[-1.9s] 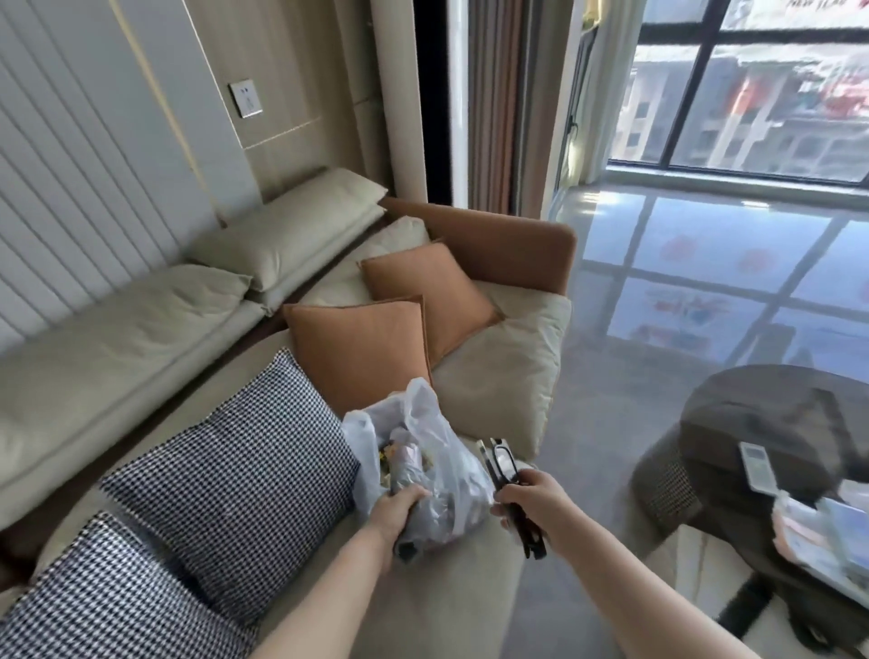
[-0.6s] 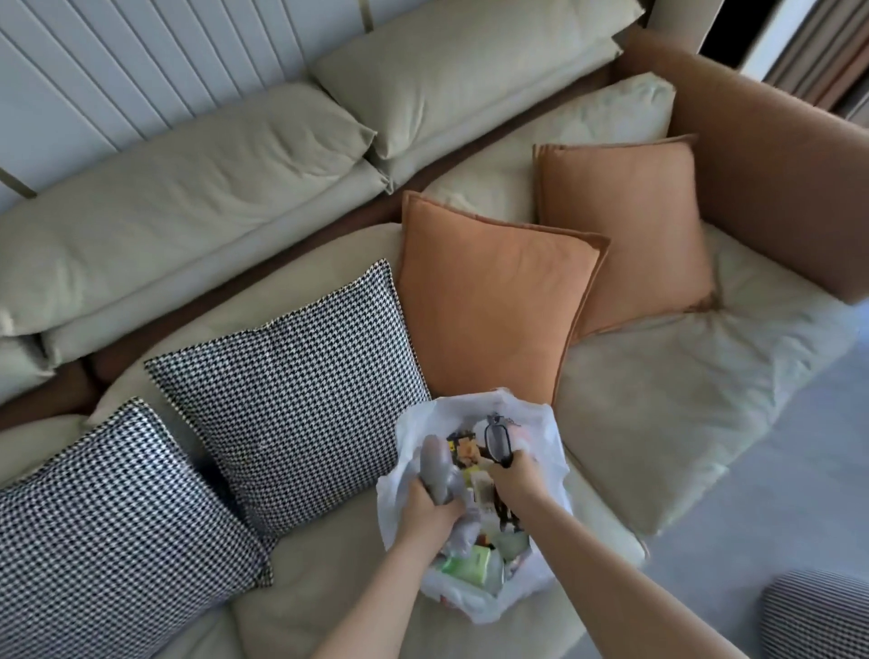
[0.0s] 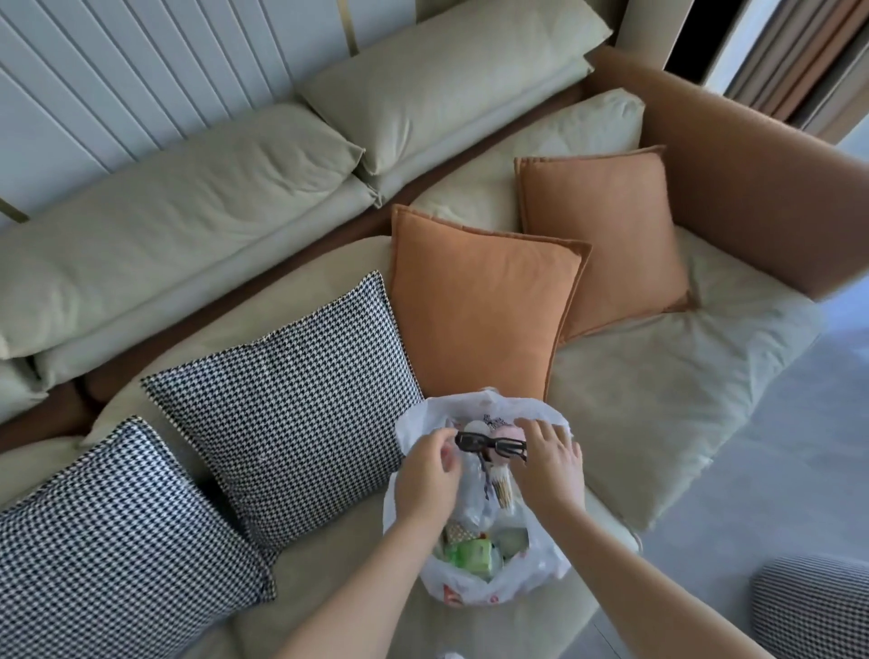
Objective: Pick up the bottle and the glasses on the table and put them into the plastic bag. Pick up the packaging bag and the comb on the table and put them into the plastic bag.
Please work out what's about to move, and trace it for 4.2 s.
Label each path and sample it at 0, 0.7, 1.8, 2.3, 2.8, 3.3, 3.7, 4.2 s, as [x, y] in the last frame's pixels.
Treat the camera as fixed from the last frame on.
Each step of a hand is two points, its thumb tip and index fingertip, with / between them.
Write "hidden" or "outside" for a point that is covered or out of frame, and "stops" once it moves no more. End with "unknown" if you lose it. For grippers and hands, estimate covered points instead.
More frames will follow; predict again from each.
white plastic shopping bag: [482, 503] [479, 517] [486, 543] [491, 538] [489, 530] [475, 524] [479, 544] [479, 544]
black-framed glasses: [492, 444] [498, 480] stops
left hand: [455, 447]/[451, 425] [376, 484]/[380, 437] [364, 558]/[374, 496] [374, 521]/[355, 490] [403, 523]/[383, 477] [379, 512]/[376, 465] [449, 619]/[448, 584] outside
right hand: [518, 447]/[518, 420] [576, 490]/[570, 451] [598, 599]/[591, 526] [653, 556]/[648, 528] [613, 535]/[621, 504] [581, 573]/[606, 519] outside/[586, 647] outside

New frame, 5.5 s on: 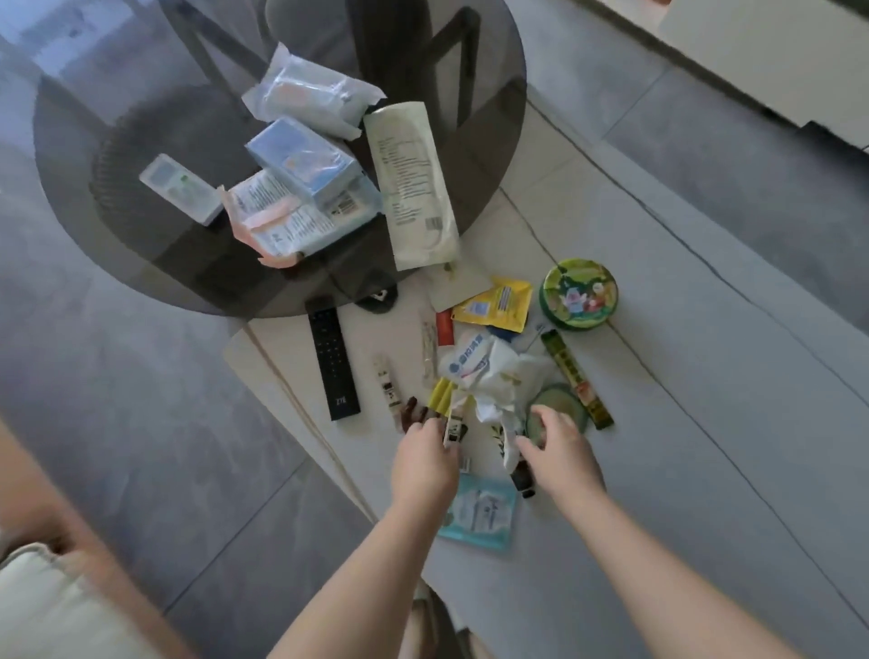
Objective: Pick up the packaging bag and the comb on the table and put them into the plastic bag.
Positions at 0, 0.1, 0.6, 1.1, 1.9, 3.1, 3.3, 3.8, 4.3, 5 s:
cream square pouch: [511, 378] [511, 378] [503, 370] [506, 397] [541, 404] [438, 467] [399, 486] outside outside outside
bunch of beige stick sachets: [454, 419] [457, 415] [450, 405] [398, 371] [425, 343] [371, 499] [301, 557] outside hidden hidden
left hand: [452, 435]/[446, 428] [459, 428]/[449, 418] [452, 416]/[443, 415] [406, 385]/[389, 378] [429, 355]/[417, 352] [394, 489]/[398, 480] [330, 537]/[334, 527] outside unknown
right hand: [516, 431]/[530, 405] [506, 406]/[524, 373] [495, 376]/[524, 340] [498, 397]/[521, 396] [534, 401]/[550, 397] [428, 471]/[439, 460] [378, 510]/[386, 482] outside unknown

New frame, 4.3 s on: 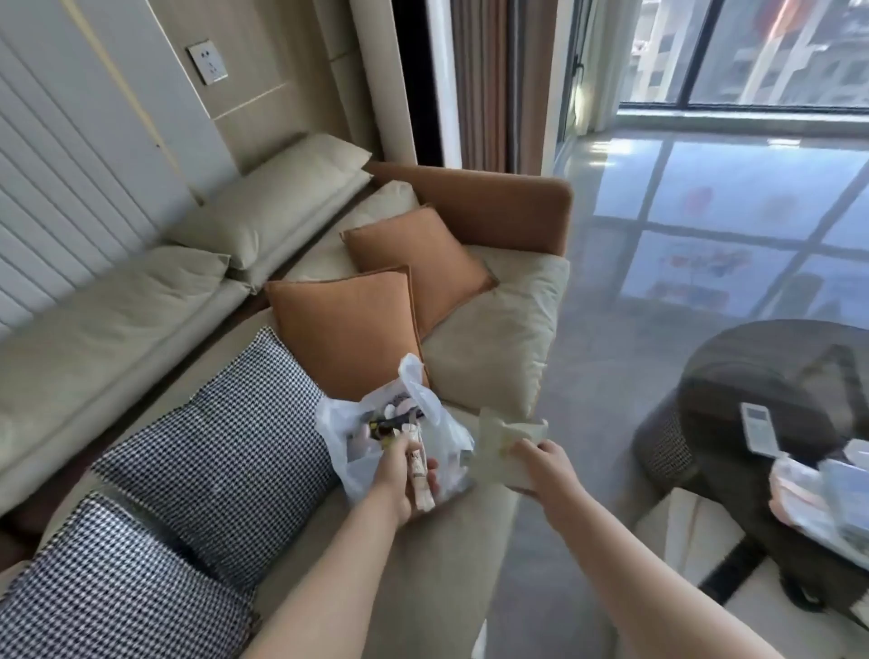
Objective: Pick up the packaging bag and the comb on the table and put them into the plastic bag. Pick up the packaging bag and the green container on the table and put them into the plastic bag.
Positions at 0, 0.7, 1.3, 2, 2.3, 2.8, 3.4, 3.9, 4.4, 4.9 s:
cream square pouch: [505, 450] [388, 410] [402, 423] stops
bunch of beige stick sachets: [417, 466] [356, 409] [375, 426] hidden hidden hidden hidden hidden hidden hidden
left hand: [419, 444]/[428, 455] [360, 399]/[360, 401] [378, 415]/[378, 412] [638, 542]/[626, 536] outside outside outside outside outside outside/[728, 652]
right hand: [511, 449]/[507, 445] [382, 395]/[383, 393] [411, 400]/[414, 390] [667, 552]/[663, 551] outside outside outside outside outside outside

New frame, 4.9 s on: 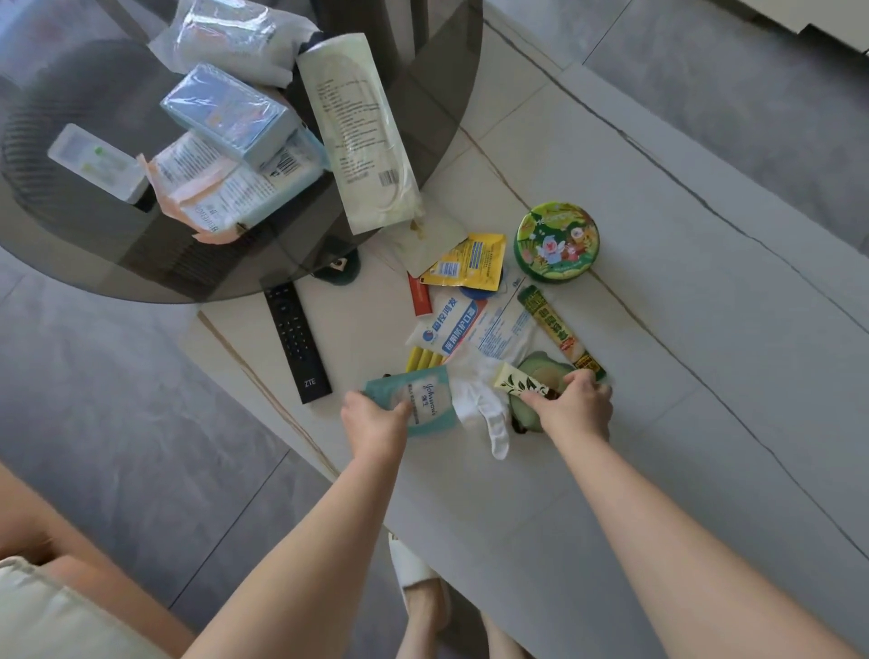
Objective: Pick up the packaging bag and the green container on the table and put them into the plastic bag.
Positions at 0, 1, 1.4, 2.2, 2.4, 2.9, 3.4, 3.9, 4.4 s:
teal packet: [413, 402] [352, 432] outside hidden hidden hidden outside outside hidden
leaf-patterned cream tube: [524, 385] [477, 348] [176, 476] hidden hidden hidden outside hidden hidden
green avocado-shaped case: [543, 387] [498, 372] [186, 560] hidden hidden hidden outside hidden hidden
left hand: [408, 401]/[374, 398] [349, 439]/[323, 430] outside unknown
right hand: [526, 391]/[567, 383] [485, 366]/[517, 336] [170, 532]/[229, 452] unknown

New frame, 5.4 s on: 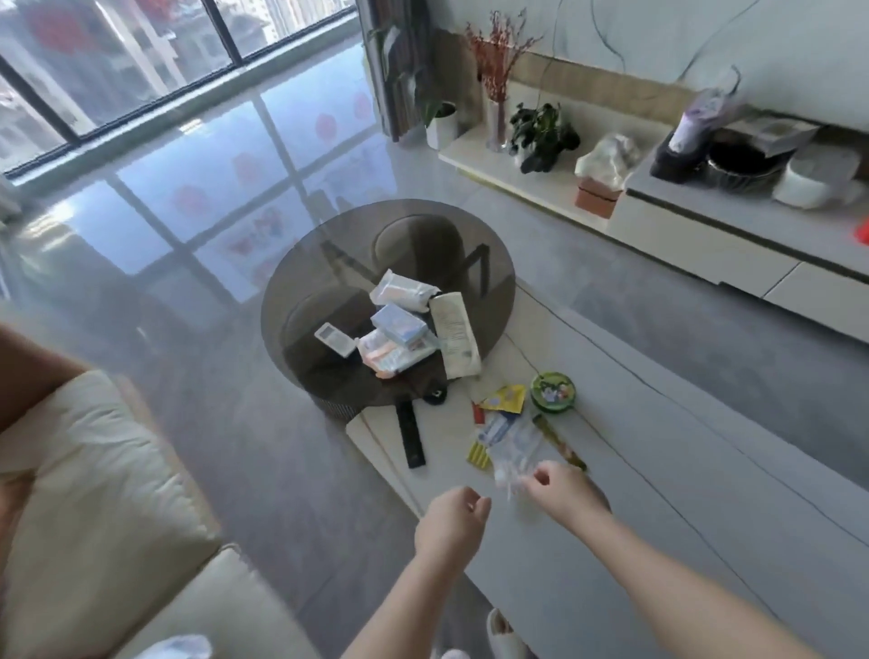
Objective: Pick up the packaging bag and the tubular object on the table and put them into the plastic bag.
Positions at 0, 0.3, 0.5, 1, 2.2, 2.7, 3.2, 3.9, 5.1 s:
cream square pouch: hidden hidden [485, 371] [480, 386] [506, 428] [477, 460] [459, 458] [409, 480] outside
yellow packet: [504, 398] [504, 398] [504, 398] [506, 397] [528, 429] [492, 472] [476, 468] [431, 487] outside
long green stick packet: [558, 443] [558, 443] [558, 443] [558, 443] [558, 443] [551, 436] [523, 457] [488, 469] outside
white disposable glove: [512, 469] [512, 469] [512, 469] [512, 469] [512, 469] [512, 469] [507, 471] [467, 473] outside
left hand: [485, 491]/[482, 504] [506, 438]/[501, 448] [503, 413]/[498, 414] [484, 388]/[466, 387] [504, 430]/[499, 430] [478, 465]/[475, 460] [461, 463]/[461, 456] [412, 484]/[410, 476] outside
right hand: [521, 470]/[534, 495] [552, 441]/[557, 456] [550, 421]/[553, 432] [509, 403]/[521, 404] [536, 417]/[528, 418] [551, 447]/[559, 437] [505, 464]/[527, 451] [470, 469]/[474, 462] outside

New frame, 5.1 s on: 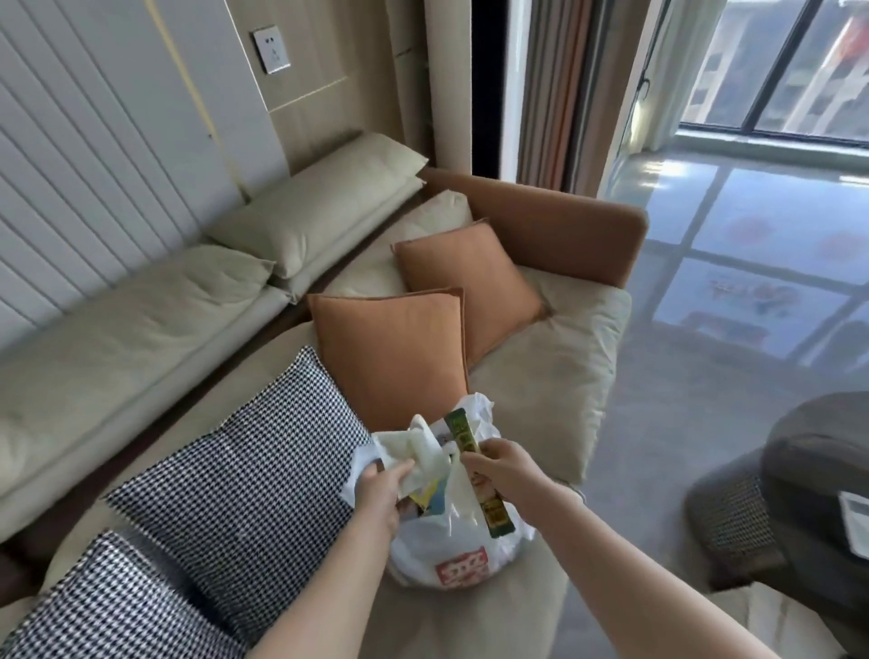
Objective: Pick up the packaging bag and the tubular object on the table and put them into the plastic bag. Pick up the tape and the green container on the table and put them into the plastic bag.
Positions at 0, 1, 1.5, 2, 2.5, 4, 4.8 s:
cream square pouch: [411, 455] [431, 493] [429, 480] [429, 480] hidden hidden hidden
yellow packet: [426, 489] [425, 508] [419, 479] [419, 479] hidden hidden hidden
long green stick packet: [478, 472] [463, 452] hidden hidden hidden hidden hidden
white disposable glove: [466, 496] [466, 478] [472, 480] [472, 480] hidden hidden hidden
left hand: [416, 465]/[408, 455] [425, 484]/[399, 469] [450, 488]/[444, 482] [634, 576]/[623, 570] outside outside outside
right hand: [464, 456]/[463, 465] [460, 464]/[473, 444] [476, 483]/[478, 474] [651, 587]/[650, 597] outside outside outside

